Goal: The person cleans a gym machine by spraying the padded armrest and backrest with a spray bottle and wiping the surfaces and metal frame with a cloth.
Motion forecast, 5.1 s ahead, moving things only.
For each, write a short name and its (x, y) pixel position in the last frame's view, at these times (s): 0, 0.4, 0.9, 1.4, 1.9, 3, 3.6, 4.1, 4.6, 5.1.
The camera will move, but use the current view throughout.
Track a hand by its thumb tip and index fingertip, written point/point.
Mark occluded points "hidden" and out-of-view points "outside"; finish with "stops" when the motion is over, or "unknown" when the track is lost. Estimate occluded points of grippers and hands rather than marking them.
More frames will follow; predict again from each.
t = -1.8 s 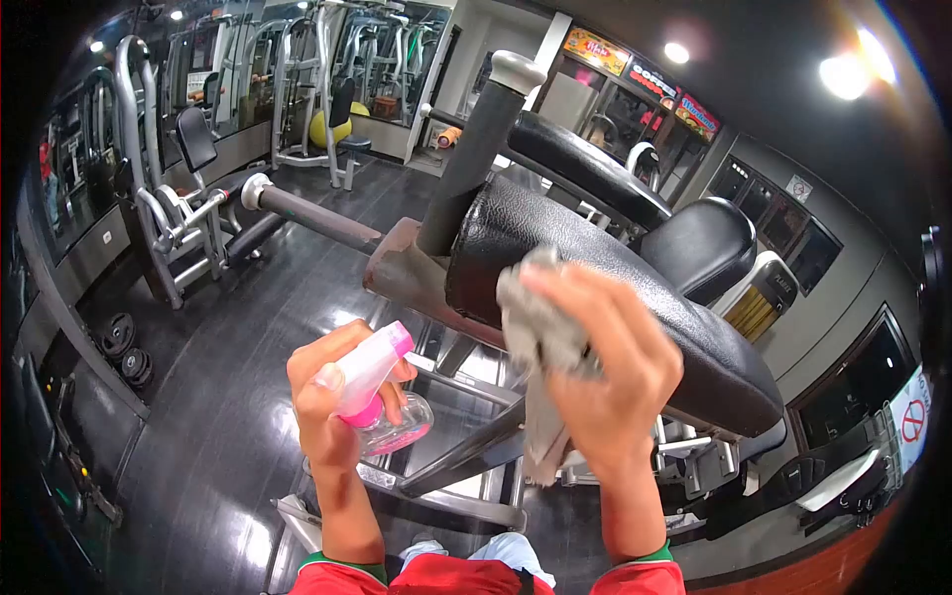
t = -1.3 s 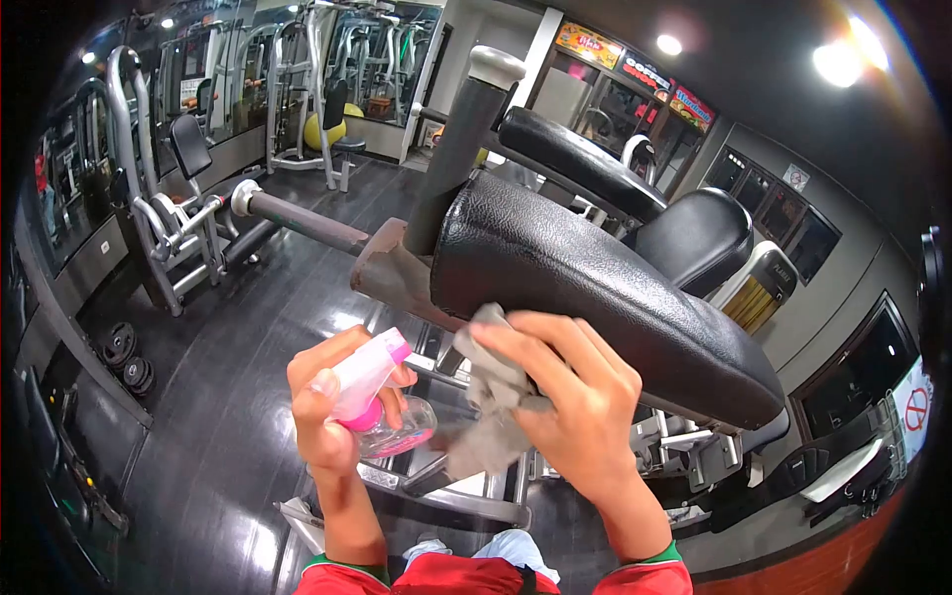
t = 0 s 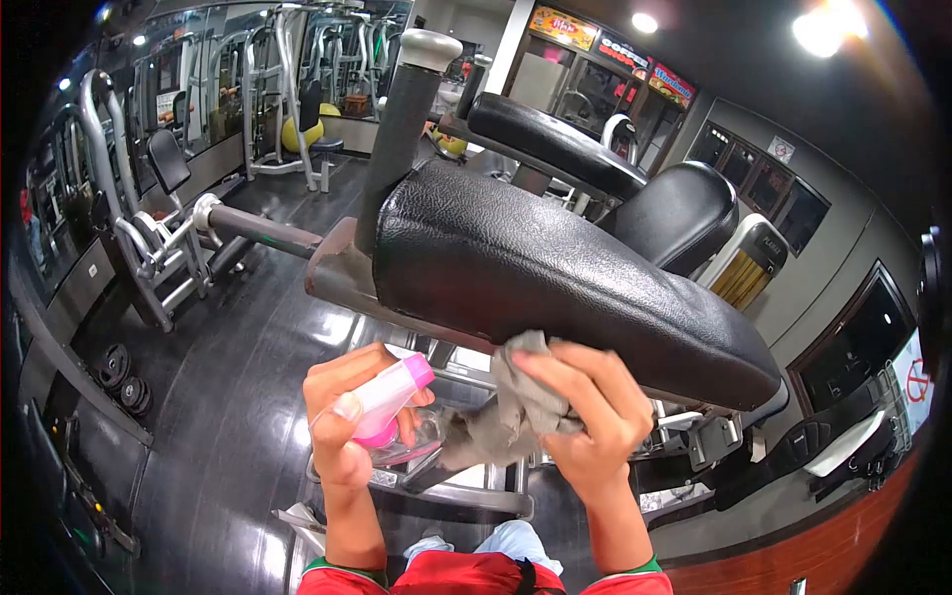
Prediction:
clear spray bottle with pink nozzle: (391, 415) (424, 418) (464, 416) (506, 412) (527, 415) (608, 426) (623, 429) (717, 412) (731, 392) (762, 372)
gray cleaning cloth: (516, 399) (594, 326) (617, 382) (618, 415) (620, 412) (696, 403) (679, 430) (755, 428) (785, 407) (760, 357)
left hand: (349, 405)/(421, 393) (391, 410)/(448, 396) (449, 413)/(489, 400) (496, 408)/(522, 405) (517, 408)/(533, 405) (626, 424)/(612, 419) (642, 409)/(621, 414) (776, 357)/(741, 386) (779, 334)/(748, 354) (787, 327)/(760, 362)
right hand: (541, 399)/(534, 353) (602, 335)/(610, 262) (618, 378)/(637, 330) (620, 402)/(635, 386) (617, 404)/(643, 374) (692, 394)/(717, 369) (685, 410)/(710, 395) (771, 401)/(777, 391) (786, 402)/(790, 372) (761, 342)/(755, 318)

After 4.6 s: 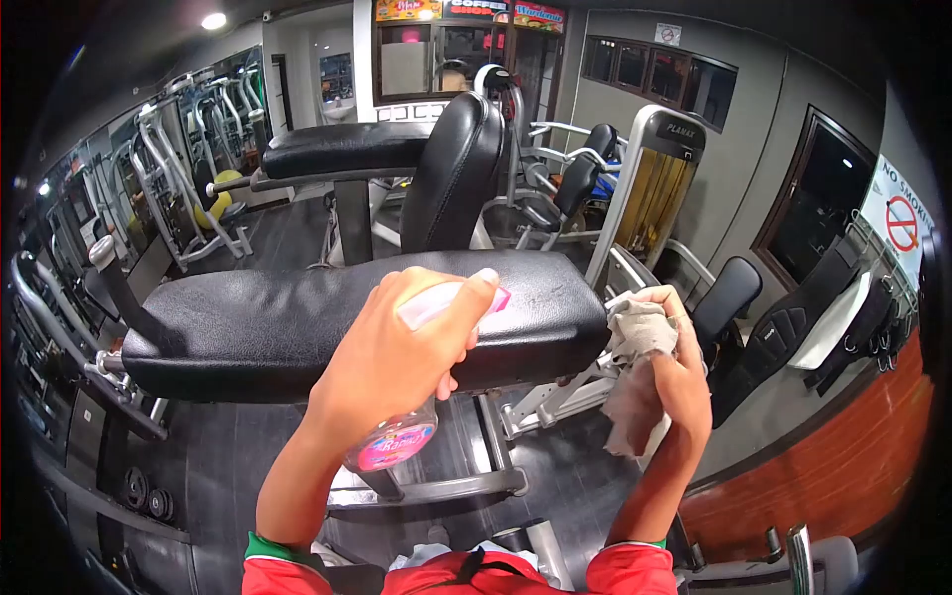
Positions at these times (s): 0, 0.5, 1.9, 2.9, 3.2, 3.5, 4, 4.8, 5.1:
clear spray bottle with pink nozzle: (412, 396) (420, 369) (408, 370) (401, 372) (405, 377) (405, 374) (399, 379) (298, 406) (263, 388)
gray cleaning cloth: (637, 357) (585, 293) (605, 333) (556, 283) (562, 330) (567, 298) (567, 329) (557, 307) (516, 292)
left hand: (490, 286)/(478, 323) (469, 281)/(470, 337) (455, 280)/(474, 336) (474, 282)/(480, 335) (463, 276)/(482, 336) (469, 270)/(478, 332) (452, 277)/(477, 330) (340, 301)/(358, 348) (268, 301)/(301, 336)
right hand: (639, 348)/(629, 304) (585, 271)/(552, 247) (608, 296)/(563, 274) (555, 259)/(511, 239) (591, 320)/(527, 295) (550, 259)/(514, 234) (587, 311)/(523, 292) (571, 274)/(522, 248) (507, 265)/(456, 245)

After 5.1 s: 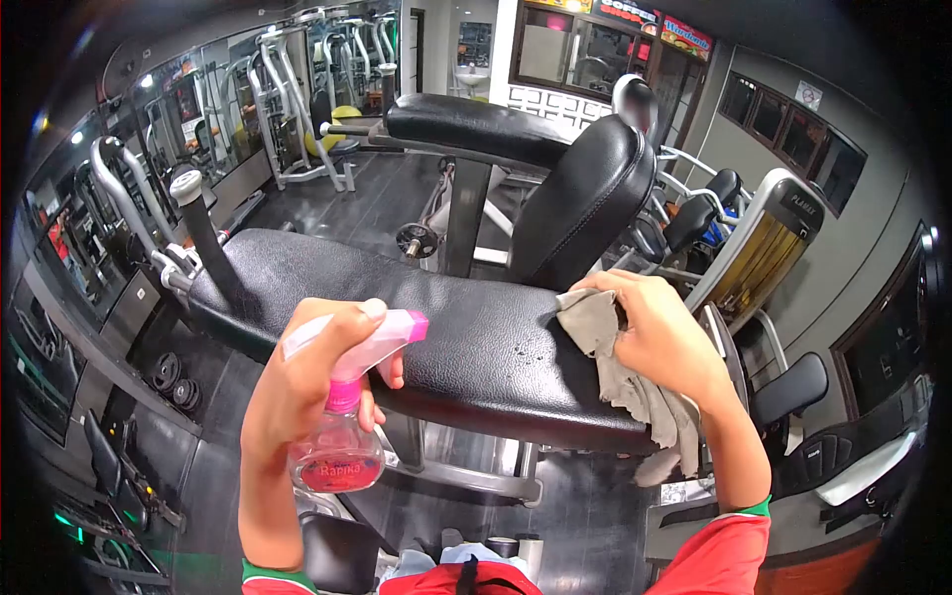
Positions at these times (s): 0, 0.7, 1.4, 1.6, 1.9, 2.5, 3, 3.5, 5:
clear spray bottle with pink nozzle: (344, 403) (330, 401) (328, 406) (328, 405) (322, 406) (287, 400) (274, 376) (271, 374) (224, 380)
gray cleaning cloth: (622, 364) (573, 341) (520, 397) (559, 384) (525, 319) (525, 305) (517, 348) (464, 370) (437, 364)
left hand: (371, 318)/(396, 356) (347, 311)/(376, 366) (346, 319)/(378, 370) (349, 323)/(378, 374) (346, 324)/(375, 375) (305, 324)/(341, 368) (297, 294)/(329, 346) (291, 295)/(324, 351) (246, 296)/(281, 328)
right hand: (622, 333)/(580, 295) (595, 340)/(550, 304) (549, 399)/(492, 374) (590, 372)/(521, 349) (555, 312)/(499, 279) (554, 297)/(497, 272) (556, 334)/(486, 311) (500, 359)/(431, 336) (479, 372)/(403, 336)

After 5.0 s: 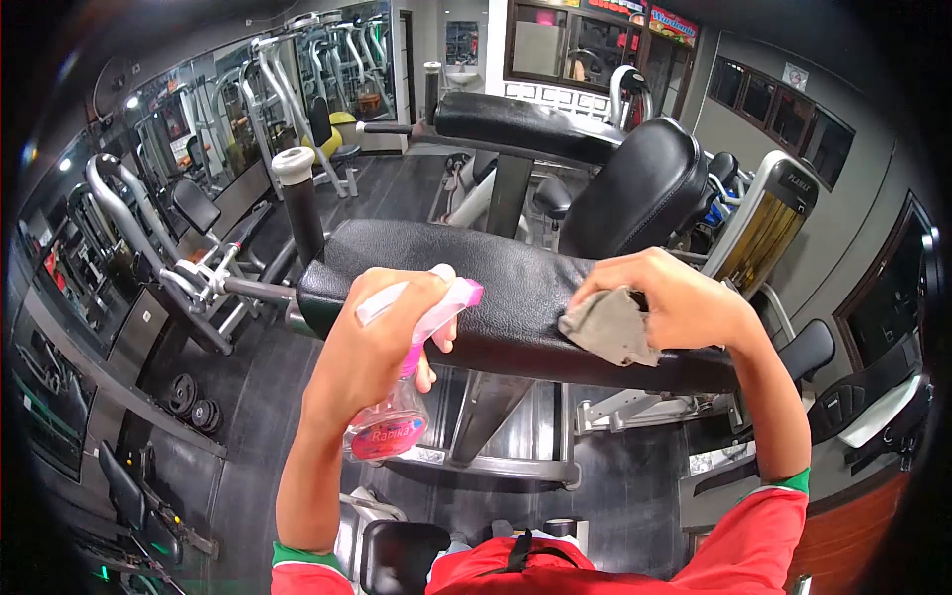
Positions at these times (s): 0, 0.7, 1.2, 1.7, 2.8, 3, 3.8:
clear spray bottle with pink nozzle: (399, 378) (360, 365) (355, 366) (358, 370) (295, 356) (290, 353) (302, 351)
gray cleaning cloth: (610, 327) (560, 334) (493, 312) (507, 266) (493, 301) (522, 289) (509, 258)
left hand: (440, 277)/(463, 311) (363, 287)/(400, 335) (362, 291)/(399, 336) (356, 286)/(399, 341) (320, 270)/(349, 305) (328, 268)/(351, 300) (291, 278)/(337, 312)
right hand: (642, 329)/(579, 307) (580, 329)/(532, 311) (500, 309)/(481, 290) (503, 253)/(480, 232) (518, 316)/(485, 279) (540, 300)/(506, 258) (492, 237)/(461, 218)

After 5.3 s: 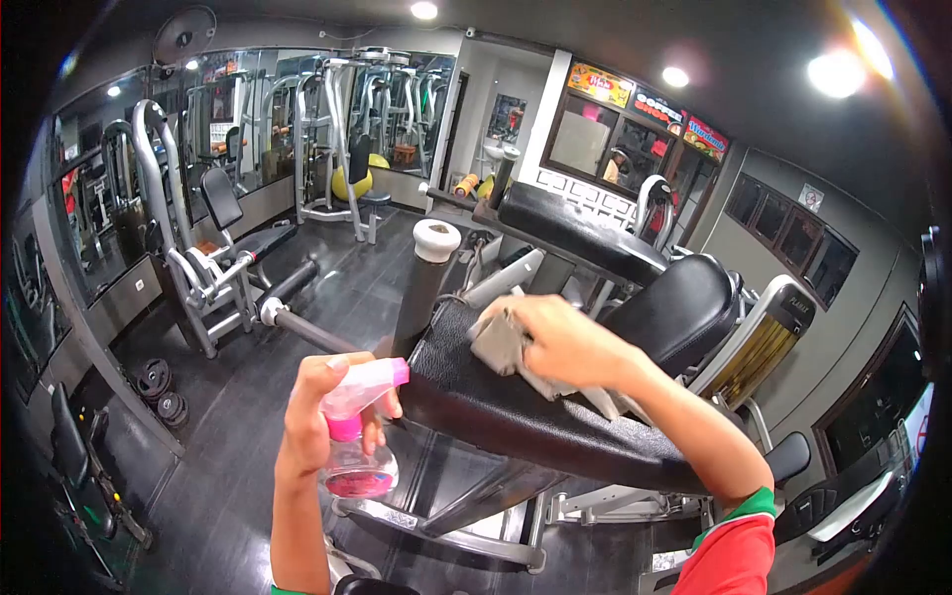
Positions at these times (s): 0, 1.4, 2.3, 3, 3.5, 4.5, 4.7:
clear spray bottle with pink nozzle: (351, 433) (337, 414) (334, 429) (348, 566) (374, 582) (314, 381) (323, 363)
gray cleaning cloth: (512, 351) (450, 382) (504, 422) (485, 465) (414, 466) (429, 468) (416, 441)
left hand: (329, 356)/(388, 400) (315, 354)/(371, 392) (311, 363)/(365, 403) (302, 514)/(354, 524) (319, 537)/(365, 527) (332, 359)/(367, 378) (341, 357)/(360, 372)
right hand: (531, 347)/(491, 324) (471, 374)/(428, 353) (461, 440)/(435, 413) (419, 487)/(400, 451) (429, 466)/(410, 432) (405, 480)/(443, 439) (383, 438)/(453, 423)

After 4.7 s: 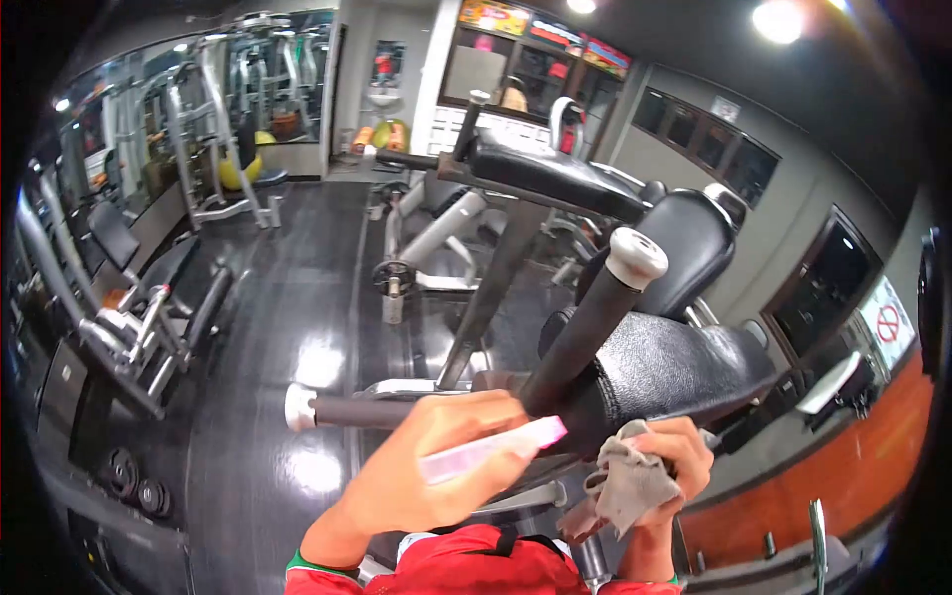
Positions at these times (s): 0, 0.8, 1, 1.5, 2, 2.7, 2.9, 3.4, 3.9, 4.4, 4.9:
clear spray bottle with pink nozzle: (473, 464) (459, 431) (464, 437) (441, 478) (285, 537) (141, 467) (128, 433) (205, 310) (320, 287) (393, 309) (441, 302)
gray cleaning cloth: (628, 480) (578, 465) (568, 471) (460, 559) outside (187, 557) (167, 528) (188, 384) (260, 360) (328, 387) (351, 374)
left hand: (523, 449)/(526, 447) (509, 405)/(490, 435) (516, 426)/(496, 435) (475, 498)/(477, 494) (313, 563)/(324, 581) (133, 465)/(157, 499) (118, 418)/(142, 458) (207, 284)/(216, 330) (336, 258)/(338, 306) (426, 286)/(418, 331) (480, 279)/(470, 324)
right hand: (612, 501)/(633, 441) (557, 465)/(592, 422) (561, 460)/(585, 427) (504, 565)/(531, 545) outside (200, 559)/(201, 587) (179, 528)/(174, 548) (198, 385)/(188, 375) (261, 374)/(274, 342) (328, 401)/(362, 374) (347, 389)/(393, 368)

